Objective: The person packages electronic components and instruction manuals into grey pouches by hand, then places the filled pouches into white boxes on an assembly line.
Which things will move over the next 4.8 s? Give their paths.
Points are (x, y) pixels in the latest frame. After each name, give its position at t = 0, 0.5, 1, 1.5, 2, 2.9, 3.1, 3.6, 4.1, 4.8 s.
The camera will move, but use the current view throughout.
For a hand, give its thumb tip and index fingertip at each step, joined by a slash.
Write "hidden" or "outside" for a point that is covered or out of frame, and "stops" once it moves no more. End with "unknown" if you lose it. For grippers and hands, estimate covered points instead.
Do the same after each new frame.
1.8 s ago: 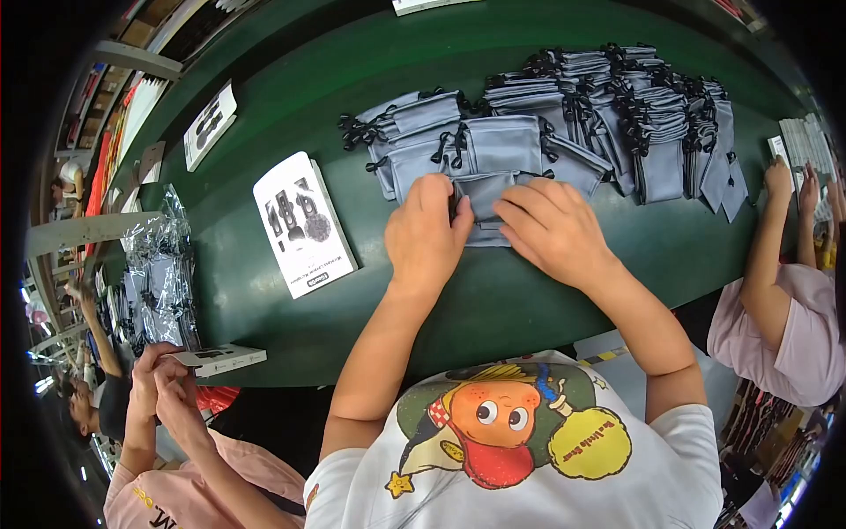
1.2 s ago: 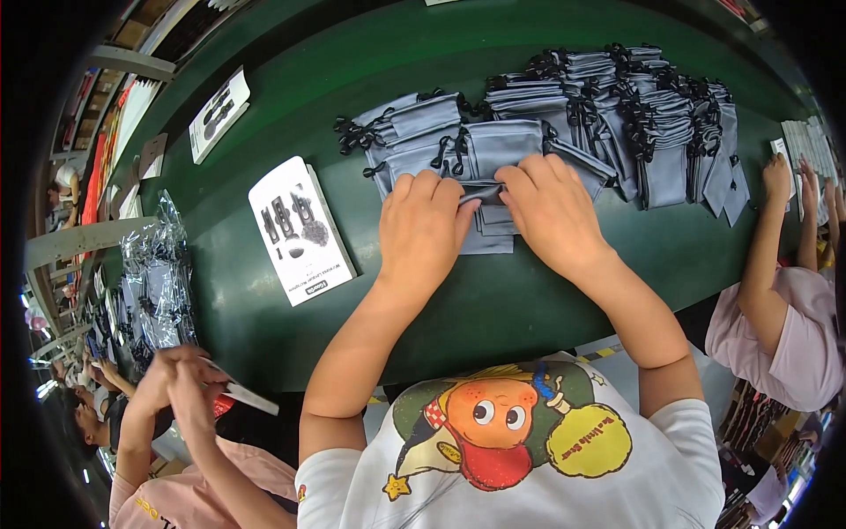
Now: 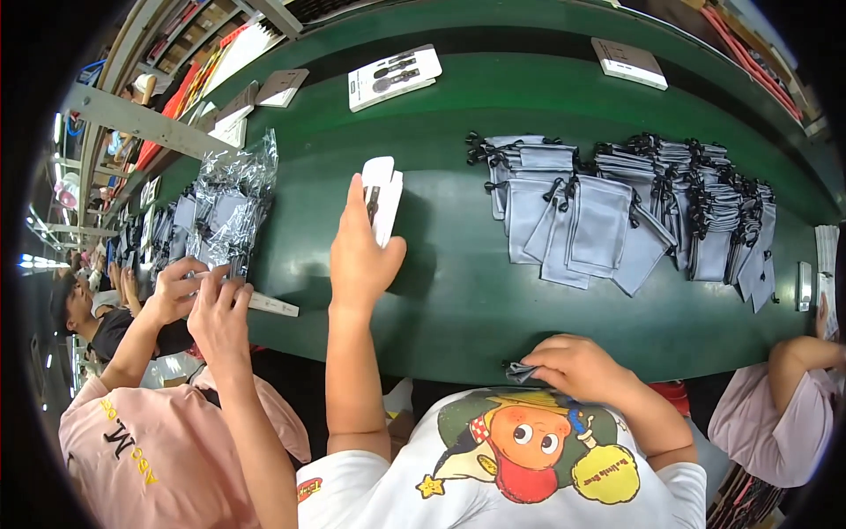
white microphone box: (381, 201) (380, 223) stops
white microphone box: (394, 77) (419, 61) (433, 26) (583, 349) (551, 344) (541, 319) (546, 327) (545, 340) (546, 378) (543, 372)
grey drawstring pouch: (525, 373) (527, 360) (539, 333) (578, 389) (556, 376) (547, 310) (542, 324) (541, 341) (527, 348) (538, 346)
left hand: (411, 240)/(368, 190) (410, 100)/(391, 56) (412, 73)/(405, 47) (538, 327)/(549, 302) (534, 332)/(542, 301) (539, 335)/(536, 296) (540, 338)/(537, 300) (540, 352)/(538, 318) (524, 375)/(520, 329) (505, 368)/(505, 343)
right hand: (538, 375)/(529, 362) (541, 364)/(532, 349) (554, 342)/(545, 325) (605, 388)/(600, 377) (590, 376)/(581, 364) (584, 321)/(556, 296) (584, 330)/(554, 308) (572, 351)/(559, 327) (544, 375)/(540, 350) (565, 363)/(568, 348)

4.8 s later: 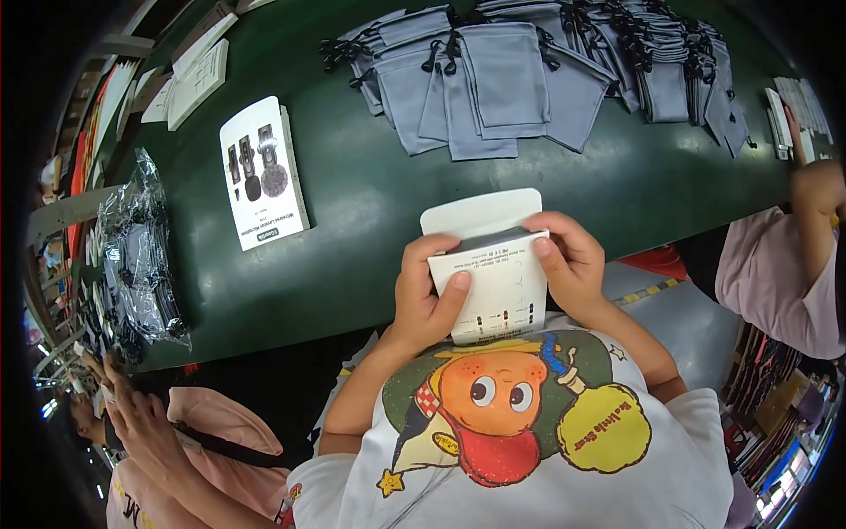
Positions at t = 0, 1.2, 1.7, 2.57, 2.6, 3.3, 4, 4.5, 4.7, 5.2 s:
white microphone box: (492, 271) (484, 266) (495, 275) outside outside outside hidden hidden hidden hidden
grey drawstring pouch: (508, 79) (508, 79) (508, 79) (508, 79) (508, 79) (508, 79) (514, 78) (541, 63) (514, 71) (486, 112)
left hand: (459, 278)/(448, 248) (437, 245)/(451, 225) (463, 278)/(468, 249) (344, 157)/(328, 141) (349, 162)/(339, 147) (471, 172)/(483, 132) (483, 158)/(483, 113) (488, 162)/(497, 130) (480, 151)/(462, 109) (474, 163)/(471, 145)
right hand: (530, 250)/(528, 231) (523, 234)/(513, 217) (536, 256)/(530, 232) outside outside (527, 149)/(518, 128) (533, 129)/(526, 111) (587, 103)/(573, 86) (560, 133)/(552, 124) (529, 146)/(526, 134)

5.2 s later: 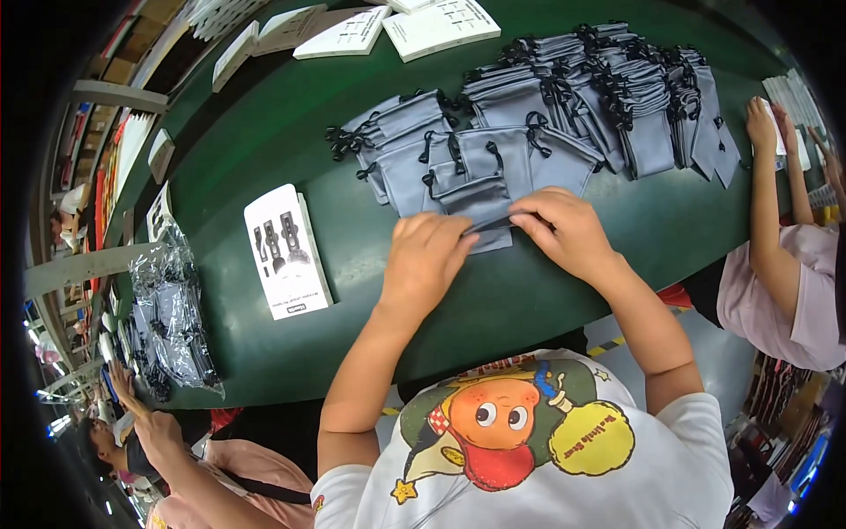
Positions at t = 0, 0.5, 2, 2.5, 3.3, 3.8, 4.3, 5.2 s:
white microphone box: (287, 253) (287, 253) (287, 253) (302, 265) (425, 295) (453, 278) (458, 280) (492, 342)
grey drawstring pouch: (476, 205) (474, 186) (452, 318) (432, 395) (314, 429) (353, 362) (388, 335) (458, 329)
left hand: (471, 243)/(468, 227) (448, 213)/(440, 204) (388, 236)/(321, 209) (321, 305)/(272, 266) (454, 318)/(421, 272) (466, 302)/(428, 260) (473, 301)/(438, 256) (477, 338)/(459, 301)
right hand: (521, 222)/(517, 211) (503, 185)/(503, 170) (507, 301)/(485, 292) (496, 346)/(476, 343) (458, 353)/(434, 343) (453, 296)/(424, 287) (496, 292)/(443, 278) (511, 328)/(497, 311)

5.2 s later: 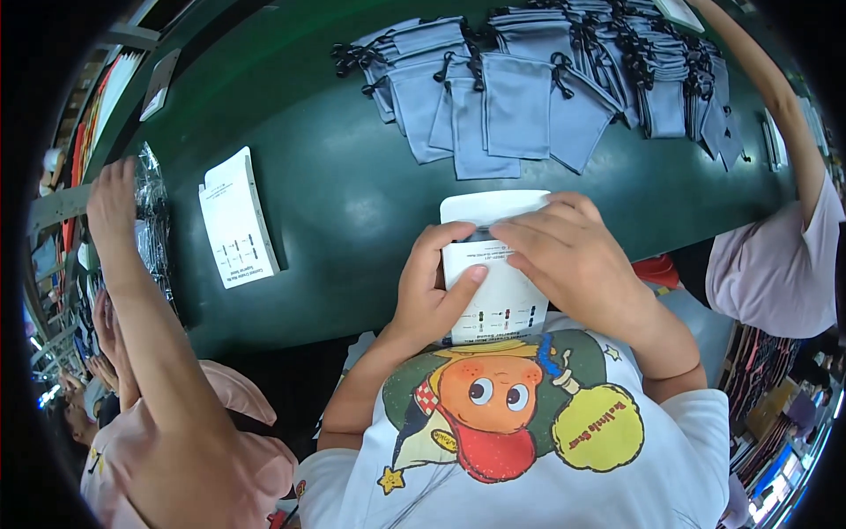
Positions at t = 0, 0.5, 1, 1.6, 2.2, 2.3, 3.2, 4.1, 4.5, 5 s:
white microphone box: (497, 274) (499, 274) (487, 267) (490, 267) (490, 275) (491, 275) (483, 213) outside stops
grey drawstring pouch: (517, 106) (517, 106) (517, 106) (517, 106) (517, 106) (517, 106) (517, 106) (517, 106) (517, 106) (513, 149)
left hand: (476, 273)/(460, 229) (471, 271)/(455, 238) (449, 251)/(442, 240) (446, 263)/(451, 252) (444, 251)/(452, 227) (448, 253)/(459, 228) (460, 241)/(451, 225) (420, 181)/(425, 144) (480, 198)/(498, 161) (486, 199)/(493, 177)
right hand: (520, 259)/(506, 237) (539, 239)/(543, 209) (517, 238)/(513, 225) (523, 254)/(514, 234) (525, 243)/(515, 223) (525, 244)/(515, 220) (512, 226)/(506, 206) (520, 146)/(511, 106) (543, 166)/(534, 147) (536, 193)/(531, 184)

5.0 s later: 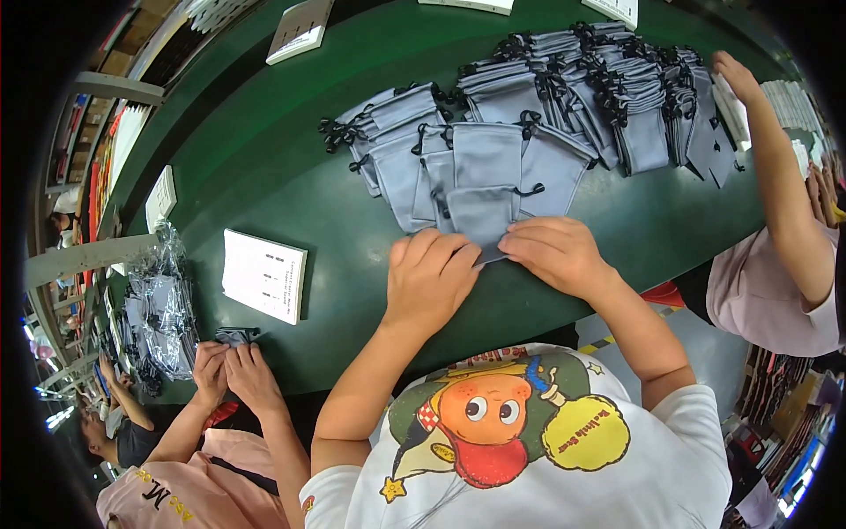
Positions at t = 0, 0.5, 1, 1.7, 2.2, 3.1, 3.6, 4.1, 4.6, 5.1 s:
white microphone box: (264, 275) (264, 275) (264, 275) (264, 275) (264, 275) (396, 266) (433, 260) (434, 255) (444, 270) (454, 258)
grey drawstring pouch: (481, 222) (482, 212) (484, 217) (482, 203) (469, 303) (458, 331) (464, 319) (443, 200) (427, 263) (439, 257)
left hand: (469, 261)/(473, 242) (457, 220)/(446, 214) (475, 237)/(472, 220) (468, 218)/(462, 194) (469, 312)/(452, 288) (438, 294)/(432, 284) (426, 298)/(383, 256) (437, 291)/(393, 255) (455, 298)/(416, 258) (462, 293)/(426, 255)
right hand: (516, 251)/(509, 244) (508, 209)/(508, 195) (510, 234)/(506, 219) (505, 207)/(500, 190) (507, 306)/(485, 295) (478, 310)/(455, 304) (496, 310)/(489, 303) (429, 265)/(406, 238) (471, 270)/(415, 259) (494, 257)/(433, 260)

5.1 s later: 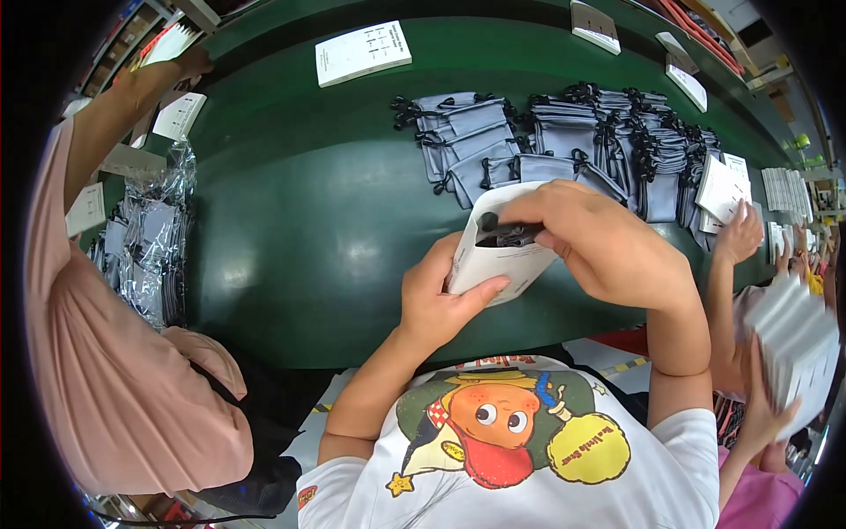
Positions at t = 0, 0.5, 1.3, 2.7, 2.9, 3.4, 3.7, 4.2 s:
white microphone box: (502, 249) (506, 259) (496, 322) (489, 334) (485, 332) (488, 336) (486, 334) (492, 296)
grey drawstring pouch: (506, 234) (493, 236) (497, 294) hidden hidden hidden hidden hidden
left hand: (498, 285)/(478, 239) (497, 289)/(484, 241) (465, 335)/(458, 289) (457, 303)/(463, 286) (451, 300)/(459, 282) (458, 310)/(469, 299) (460, 319)/(466, 301) (472, 315)/(470, 304)
right hand: (556, 244)/(510, 230) (543, 255)/(509, 225) (551, 301)/(553, 279) (521, 306)/(512, 295) (520, 303)/(512, 293) (523, 301)/(513, 290) (522, 311)/(515, 298) (518, 313)/(519, 299)

